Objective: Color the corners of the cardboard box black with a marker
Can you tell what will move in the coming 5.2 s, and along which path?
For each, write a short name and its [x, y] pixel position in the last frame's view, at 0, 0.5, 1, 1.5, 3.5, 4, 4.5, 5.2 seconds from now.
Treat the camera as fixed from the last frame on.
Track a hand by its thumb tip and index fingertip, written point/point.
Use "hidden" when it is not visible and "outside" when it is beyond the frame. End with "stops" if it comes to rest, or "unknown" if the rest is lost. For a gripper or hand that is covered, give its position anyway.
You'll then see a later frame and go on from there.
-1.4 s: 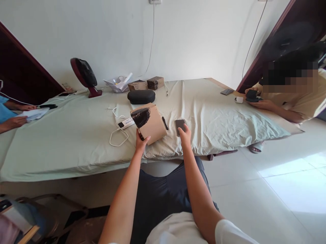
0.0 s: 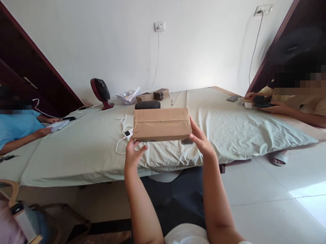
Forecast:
cardboard box with a blackened corner: [162, 125] [167, 129] [170, 142] [166, 134] [169, 130] [146, 135] [147, 136] [150, 134]
left hand: [145, 144]/[142, 136] [153, 144]/[137, 128] [153, 150]/[133, 127] [151, 156]/[132, 132] [138, 136]/[134, 127] [148, 139]/[120, 134] [153, 147]/[130, 139] [154, 150]/[137, 141]
right hand: [187, 134]/[187, 114] [193, 131]/[193, 114] [195, 144]/[195, 118] [191, 144]/[195, 116] [189, 127]/[186, 125] [179, 134]/[177, 133] [167, 132]/[169, 130] [167, 126]/[166, 128]

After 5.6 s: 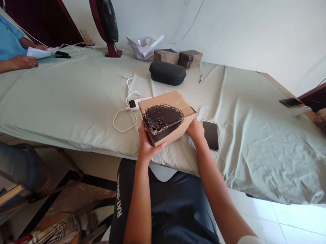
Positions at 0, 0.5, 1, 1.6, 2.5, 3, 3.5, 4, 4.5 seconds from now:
cardboard box with a blackened corner: [167, 117] [166, 117] [167, 119] [165, 120] [143, 124] [146, 123] [158, 120] [161, 121] [164, 124]
black marker: hidden [191, 123] [193, 126] [191, 123] [187, 125] [197, 124] [185, 180] [197, 180] [199, 174]
left hand: [166, 142]/[144, 121] [165, 142]/[145, 122] [166, 143]/[143, 121] [163, 143]/[138, 123] [150, 142]/[137, 134] [158, 142]/[134, 126] [165, 140]/[137, 120] [169, 141]/[140, 119] [171, 140]/[147, 120]
right hand: [183, 122]/[187, 117] [187, 123]/[191, 115] [192, 119]/[190, 112] [186, 122]/[190, 118] [185, 124]/[185, 118] [188, 121]/[184, 118] [170, 156]/[174, 163] [176, 153]/[181, 161] [176, 146]/[179, 151]

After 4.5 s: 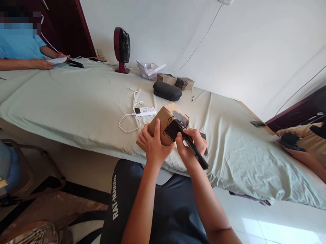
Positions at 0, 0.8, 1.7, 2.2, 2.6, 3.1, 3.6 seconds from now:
cardboard box with a blackened corner: [169, 124] [166, 124] [164, 122] [166, 124] [167, 125] [167, 125] [161, 122]
black marker: [195, 150] [203, 132] [190, 153] [201, 140] [210, 120] [201, 137] [181, 135]
left hand: [172, 138]/[157, 120] [166, 141]/[149, 119] [168, 137]/[147, 120] [168, 140]/[147, 119] [166, 143]/[148, 120] [164, 142]/[148, 121] [158, 137]/[145, 123]
right hand: [180, 134]/[182, 136] [188, 128]/[191, 129] [177, 139]/[180, 144] [186, 128]/[189, 130] [190, 125]/[197, 127] [186, 127]/[189, 129] [179, 133]/[178, 130]

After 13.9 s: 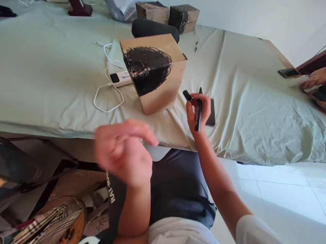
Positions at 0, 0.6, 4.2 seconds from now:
black smartphone: [211, 113] [211, 113] [168, 108]
black marker: [198, 110] [207, 130] [199, 106]
black marker cap: [187, 96] [163, 112] [195, 95]
left hand: [146, 120]/[149, 120] [156, 105]/[157, 111] unknown
right hand: [187, 103]/[192, 101] [195, 117]/[183, 106] [184, 100]/[154, 102]

